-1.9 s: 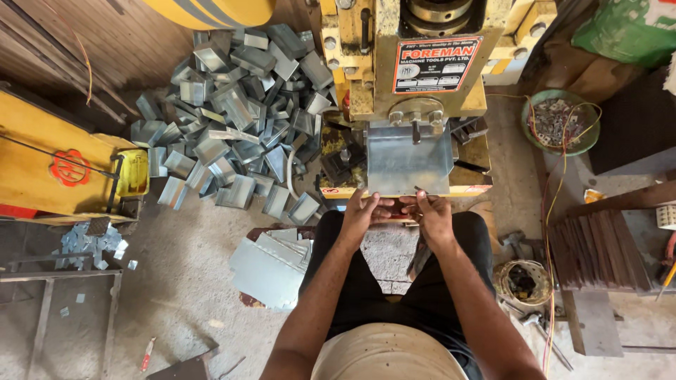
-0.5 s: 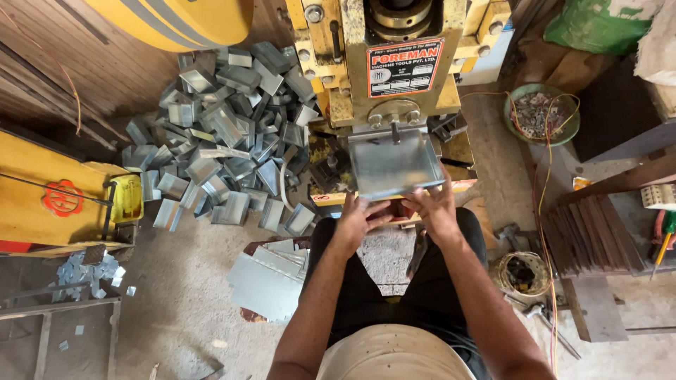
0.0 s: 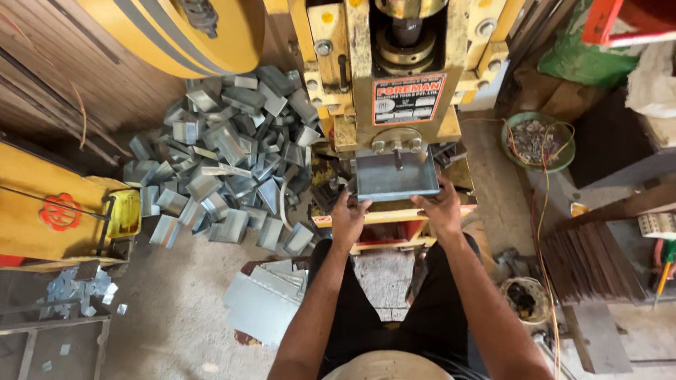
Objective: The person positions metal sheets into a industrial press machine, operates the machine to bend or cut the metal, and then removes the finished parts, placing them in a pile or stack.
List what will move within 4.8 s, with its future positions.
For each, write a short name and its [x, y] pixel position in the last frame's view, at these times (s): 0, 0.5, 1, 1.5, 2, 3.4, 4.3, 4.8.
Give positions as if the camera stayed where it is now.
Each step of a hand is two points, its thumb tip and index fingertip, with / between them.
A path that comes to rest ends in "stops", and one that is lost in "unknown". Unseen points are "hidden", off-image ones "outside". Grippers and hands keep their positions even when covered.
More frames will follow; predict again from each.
galvanized metal sheet: [396, 175] [402, 178] [397, 219] [283, 272] hidden hidden hidden hidden
galvanized metal sheet: [261, 310] [261, 310] [261, 310] [261, 310] [261, 310] [257, 290] [386, 209] [390, 199]
left hand: [369, 203]/[360, 197] [387, 200]/[361, 176] [350, 240]/[356, 242] [285, 295]/[292, 302] [208, 238]/[215, 229] [236, 285]/[231, 282] [352, 235]/[360, 240] [352, 218]/[355, 218]
right hand: [415, 200]/[434, 180] [411, 191]/[433, 163] [433, 218]/[440, 209] [350, 273]/[342, 266] [381, 265]/[374, 264] [388, 259]/[381, 257] [416, 239]/[412, 230] [422, 225]/[429, 216]

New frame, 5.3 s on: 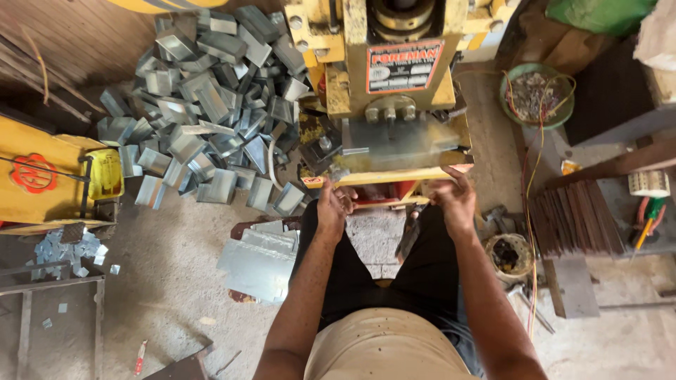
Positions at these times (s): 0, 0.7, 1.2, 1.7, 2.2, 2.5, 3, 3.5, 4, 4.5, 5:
galvanized metal sheet: [396, 146] [396, 171] [392, 160] [390, 154] [396, 133] [404, 150] [391, 150] [395, 142] [391, 143] [394, 160] [392, 143]
left hand: [322, 179]/[346, 177] [381, 199]/[382, 181] [363, 189]/[357, 184] [340, 176]/[358, 180] [320, 174]/[340, 173] [344, 179]/[361, 173] [367, 183]/[367, 172] [376, 201]/[373, 192] [392, 161]/[404, 177] [340, 183]/[359, 175] [361, 173]/[350, 167]
right hand: [439, 183]/[445, 169] [413, 246]/[397, 254] [438, 190]/[438, 176] [440, 174]/[439, 156] [470, 143]/[439, 144] [447, 152]/[441, 149] [408, 182]/[399, 189] [412, 179]/[403, 180] [447, 184]/[417, 189] [426, 173]/[434, 148] [411, 166]/[433, 140]

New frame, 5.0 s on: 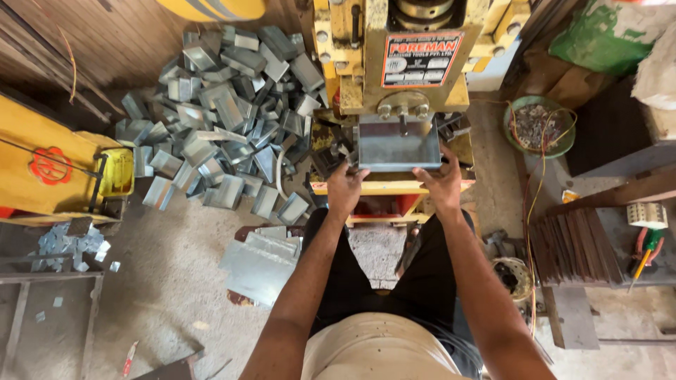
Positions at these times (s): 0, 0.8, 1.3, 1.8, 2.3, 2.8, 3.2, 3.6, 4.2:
galvanized metal sheet: [398, 147] [401, 144] [341, 222] [222, 188] hidden hidden hidden hidden hidden
left hand: [367, 173]/[356, 167] [368, 178]/[350, 150] [321, 238]/[306, 228] [206, 219]/[233, 216] [225, 267]/[208, 280] [235, 287]/[221, 296] [230, 282]/[218, 273] [227, 285]/[212, 289] [236, 293]/[228, 302]
right hand: [415, 169]/[438, 147] [454, 164]/[442, 152] [369, 226]/[378, 205] [346, 243]/[341, 241] [371, 229]/[365, 229] [367, 224]/[360, 222] [374, 222]/[368, 221] stops

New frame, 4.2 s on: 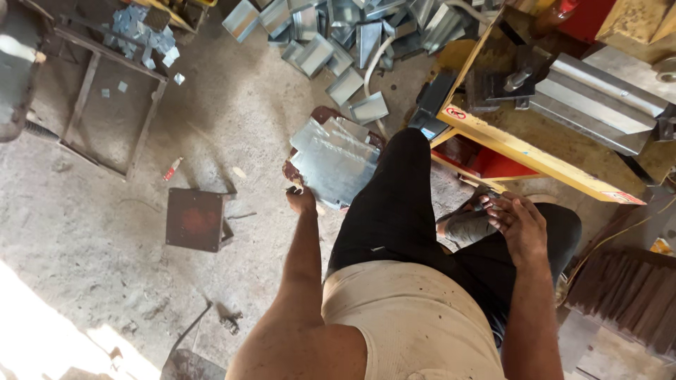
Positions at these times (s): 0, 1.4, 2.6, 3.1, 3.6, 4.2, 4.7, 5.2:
galvanized metal sheet: [333, 163] [576, 175] [591, 132] [600, 152] [559, 153] [573, 142] [598, 136] [612, 151]
left hand: [305, 180]/[293, 183] [519, 198]/[539, 207] [485, 125]/[503, 141] [512, 144]/[534, 155] [519, 154]/[507, 138] [499, 139]/[496, 136] [486, 126]/[498, 142] [527, 144]/[527, 161]
right hand: [516, 200]/[504, 194] [614, 217]/[606, 193] [667, 187]/[630, 173] [643, 193]/[632, 187] [603, 218]/[615, 206] [662, 207]/[607, 181] [671, 211]/[609, 184] [616, 183]/[617, 176]

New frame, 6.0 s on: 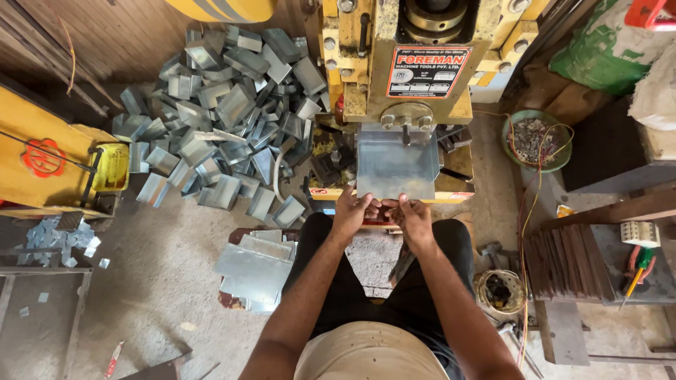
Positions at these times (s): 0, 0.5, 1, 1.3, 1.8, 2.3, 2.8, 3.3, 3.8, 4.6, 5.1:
galvanized metal sheet: [397, 164] [398, 158] [403, 145] [411, 216] [395, 149] [400, 153] [407, 151] [405, 189] [289, 243] hidden hidden
left hand: [371, 190]/[360, 179] [388, 216]/[383, 220] [398, 163]/[409, 174] [366, 183]/[380, 193] [372, 184]/[349, 164] [367, 179]/[358, 160] [382, 179]/[354, 154] [368, 219]/[364, 203] [279, 260]/[276, 257] [224, 267]/[212, 275] [235, 279]/[218, 298]
right hand: [401, 193]/[388, 201] [406, 193]/[397, 198] [448, 192]/[421, 194] [467, 183]/[428, 177] [409, 179]/[432, 148] [414, 177]/[435, 153] [421, 175]/[446, 154] [441, 192]/[446, 186] [330, 243]/[325, 230] [381, 229]/[374, 226] [377, 225]/[372, 223]

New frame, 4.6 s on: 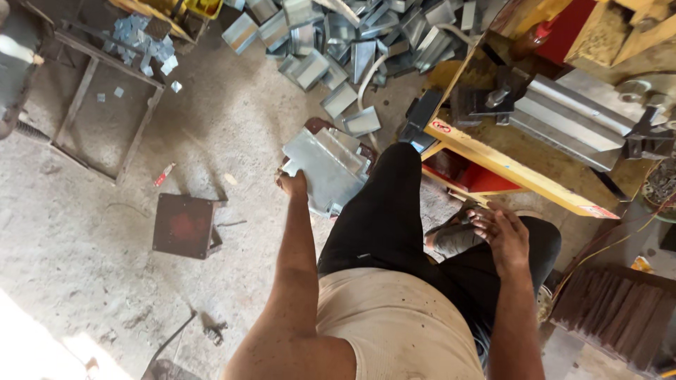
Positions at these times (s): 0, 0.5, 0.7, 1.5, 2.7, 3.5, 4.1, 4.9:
galvanized metal sheet: [323, 172] [321, 170] [321, 167] [318, 169] [464, 158] [543, 157] [548, 160] [561, 160]
left hand: [304, 161]/[288, 161] [305, 176]/[283, 184] [306, 175]/[288, 180] [296, 194]/[287, 193] [411, 147]/[412, 149] [476, 161]/[471, 172] [477, 135]/[493, 157] [512, 196]/[518, 171]
right hand: [499, 214]/[489, 205] [500, 209]/[490, 202] [501, 210]/[492, 204] [497, 210]/[487, 204] [541, 217]/[511, 204] [573, 196]/[601, 183] [619, 196]/[598, 183] [525, 255]/[512, 241]

